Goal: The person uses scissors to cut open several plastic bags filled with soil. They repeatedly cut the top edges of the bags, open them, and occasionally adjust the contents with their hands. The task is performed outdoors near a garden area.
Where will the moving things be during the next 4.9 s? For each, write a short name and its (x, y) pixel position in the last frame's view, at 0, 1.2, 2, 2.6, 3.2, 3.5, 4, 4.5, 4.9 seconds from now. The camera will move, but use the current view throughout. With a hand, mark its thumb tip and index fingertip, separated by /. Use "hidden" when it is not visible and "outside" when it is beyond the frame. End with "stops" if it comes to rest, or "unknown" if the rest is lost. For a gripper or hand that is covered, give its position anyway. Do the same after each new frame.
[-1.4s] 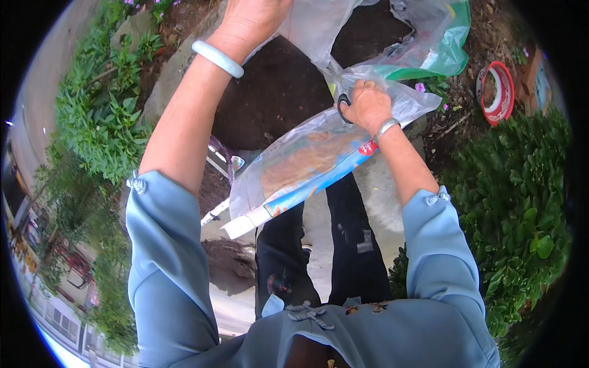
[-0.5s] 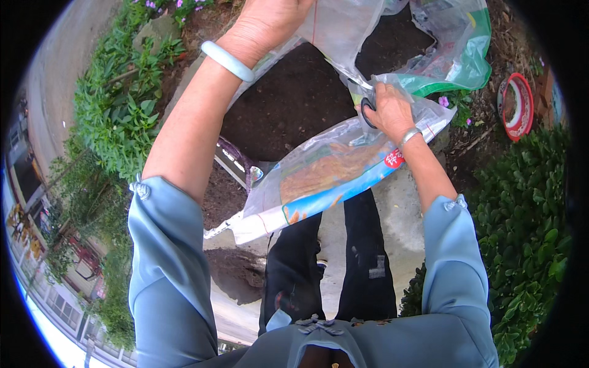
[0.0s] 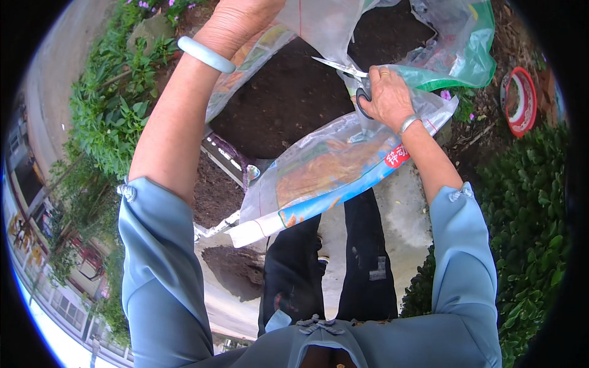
black-handled scissors: (359, 79) (352, 70) (344, 50) (336, 36) (332, 29) (333, 26) (322, 29) (315, 32) (307, 37)
printed plastic sack piece: (304, 23) (272, 25) (254, 22) (230, 31) (224, 40) (222, 42) (223, 48) stops
left hand: outside outside outside (222, 6)/(219, 5) (223, 2)/outside outside outside stops
right hand: (361, 96)/(375, 73) (354, 87)/(367, 73) (347, 59)/(354, 43) (344, 42)/(336, 18) (342, 34)/(326, 13) (345, 29)/(331, 15) (331, 30)/(317, 18) (323, 32)/(310, 20) (319, 37)/(301, 28)

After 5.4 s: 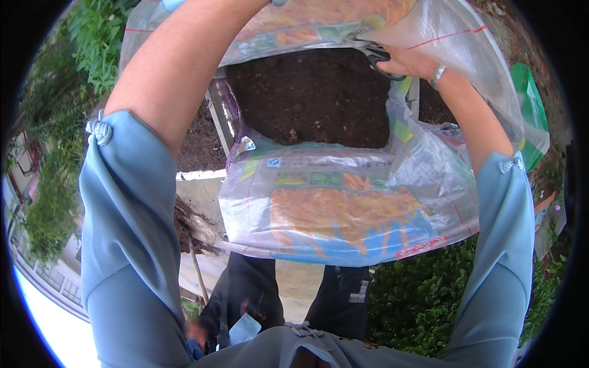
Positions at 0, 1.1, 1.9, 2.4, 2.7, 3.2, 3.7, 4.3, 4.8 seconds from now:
black-handled scissors: (373, 53) (265, 60) (268, 53) (253, 54) (254, 52) (221, 59) (359, 136) (463, 152) (345, 212)
printed plastic sack piece: (331, 15) (365, 13) (350, 4) (377, 7) (392, 7) (421, 19) (170, 159) (228, 200) (218, 190)
left hand: outside outside (175, 18)/(181, 27) (178, 19)/(185, 20) (173, 23)/(179, 23) (111, 36)/(123, 28) (136, 240)/(134, 237) (210, 258)/(202, 254) (218, 207)/(216, 198)
right hand: (380, 61)/(373, 39) (275, 61)/(266, 46) (273, 56)/(251, 39) (249, 61)/(244, 44) (253, 64)/(250, 43) (227, 69)/(232, 48) (354, 162)/(375, 139) (456, 169)/(477, 165) (329, 255)/(354, 225)

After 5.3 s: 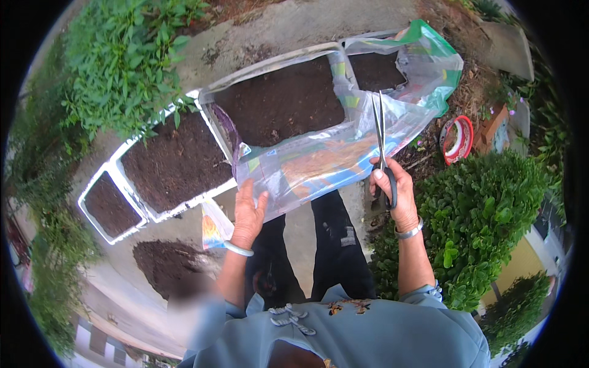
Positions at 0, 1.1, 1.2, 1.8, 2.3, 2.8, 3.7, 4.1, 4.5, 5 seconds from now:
black-handled scissors: (383, 158) (450, 137) (462, 133) (469, 118) (479, 109) (457, 113) (266, 66) (172, 114) (181, 167) (204, 174)
blue and orange printed plastic sack: (322, 164) (322, 164) (322, 164) (322, 164) (322, 164) (322, 164) (322, 164) (322, 164) (322, 125) (324, 132)
left hand: (264, 195)/(249, 181) (167, 277)/(160, 270) (158, 282)/(153, 276) outside unknown
right hand: (372, 173)/(371, 164) (449, 142)/(437, 148) (461, 138)/(448, 143) (472, 119)/(456, 117) (477, 101)/(469, 115) (453, 99)/(445, 113) (264, 48)/(238, 63) (185, 101)/(159, 111) (191, 163)/(168, 151) (209, 179)/(193, 164)

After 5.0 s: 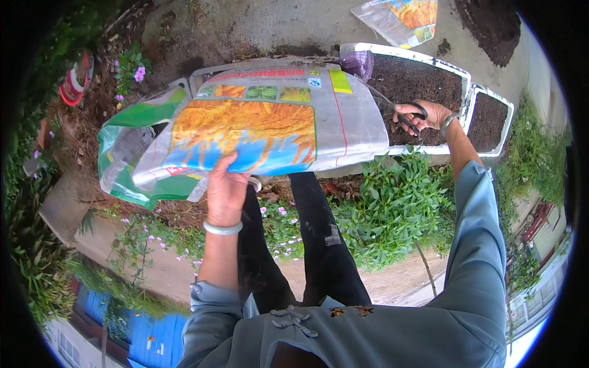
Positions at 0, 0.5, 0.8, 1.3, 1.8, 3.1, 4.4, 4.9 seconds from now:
black-handled scissors: (396, 108) (405, 103) (385, 123) (291, 162) (213, 169) (207, 144) (204, 131) (204, 130)
blue and orange printed plastic sack: (248, 129) (246, 112) (260, 38) (258, 53) (207, 75) (180, 72) (189, 68) (186, 64)
left hand: (233, 156)/(232, 146) (210, 122)/(216, 112) (190, 38)/(205, 33) (218, 100)/(219, 89) (152, 103)/(148, 95) (124, 104)/(126, 102) (123, 104)/(127, 101) (117, 109)/(121, 108)
right hand: (396, 105)/(398, 121) (396, 94)/(391, 110) (392, 125)/(382, 137) (286, 177)/(298, 169) (211, 174)/(212, 183) (213, 143)/(198, 149) (207, 126)/(195, 131) (202, 123)/(201, 132)

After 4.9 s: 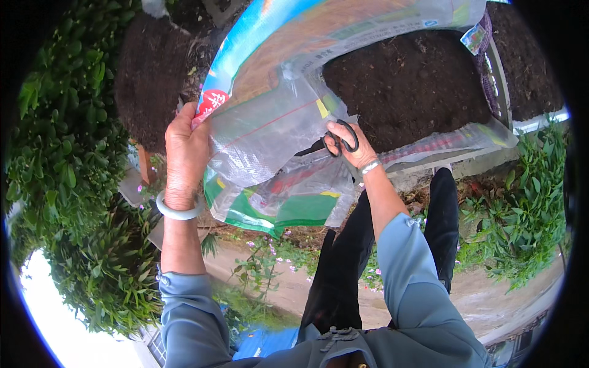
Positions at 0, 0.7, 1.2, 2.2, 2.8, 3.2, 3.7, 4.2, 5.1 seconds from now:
black-handled scissors: (335, 131) (394, 195) (337, 202) (353, 207) (339, 198) (334, 203) (323, 213) (314, 164) (302, 164)
blue and orange printed plastic sack: (285, 51) (386, 9) (405, 28) stops
green-rimmed plastic sack: (276, 195) (276, 195) (276, 195) (255, 190) (258, 188) (252, 193) (245, 197) (236, 204) (219, 213)
left hand: (206, 117)/(211, 115) (388, 131)/(333, 81) (300, 228)/(313, 222) (290, 217)/(291, 214) (286, 219)/(288, 217) (277, 229)/(279, 227) (257, 210)/(259, 214) (252, 213)/(254, 211) (246, 224)/(245, 219)
right hand: (331, 122)/(332, 135) (384, 169)/(360, 183) (327, 208)/(351, 209) (343, 221)/(363, 204) (344, 208)/(343, 192) (343, 217)/(341, 202) (324, 231)/(335, 207) (311, 174)/(324, 156) (304, 171)/(313, 160)

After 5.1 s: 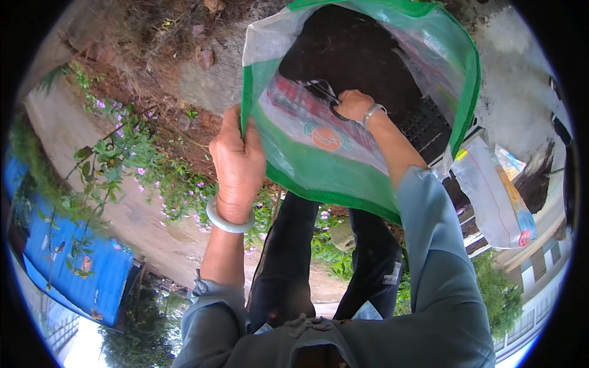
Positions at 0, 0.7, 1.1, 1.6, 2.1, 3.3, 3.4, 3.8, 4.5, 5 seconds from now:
black-handled scissors: (333, 99) (348, 88) (401, 131) (420, 98) (332, 74) (376, 189) (377, 188) (391, 205) (430, 234) (422, 236)
green-rimmed plastic sack: (354, 106) (374, 96) (378, 103) (378, 110) (378, 103) (374, 108) (380, 115) (376, 132) (371, 141) (361, 138)
left hand: (249, 122)/(249, 108) (236, 116)/(234, 106) (237, 117)/(233, 106) (233, 114)/(232, 103) (241, 117)/(237, 105) (332, 177)/(315, 169) (356, 182)/(338, 171) (354, 188)/(349, 180) (341, 179)/(334, 170) (343, 180)/(335, 170)
right hand: (334, 111)/(345, 109) (341, 95)/(349, 99) (391, 130)/(393, 137) (413, 88)/(417, 101) (319, 57)/(327, 77) (372, 193)/(386, 207) (373, 191)/(384, 207) (381, 209)/(398, 221) (424, 237)/(420, 243) (416, 237)/(417, 242)

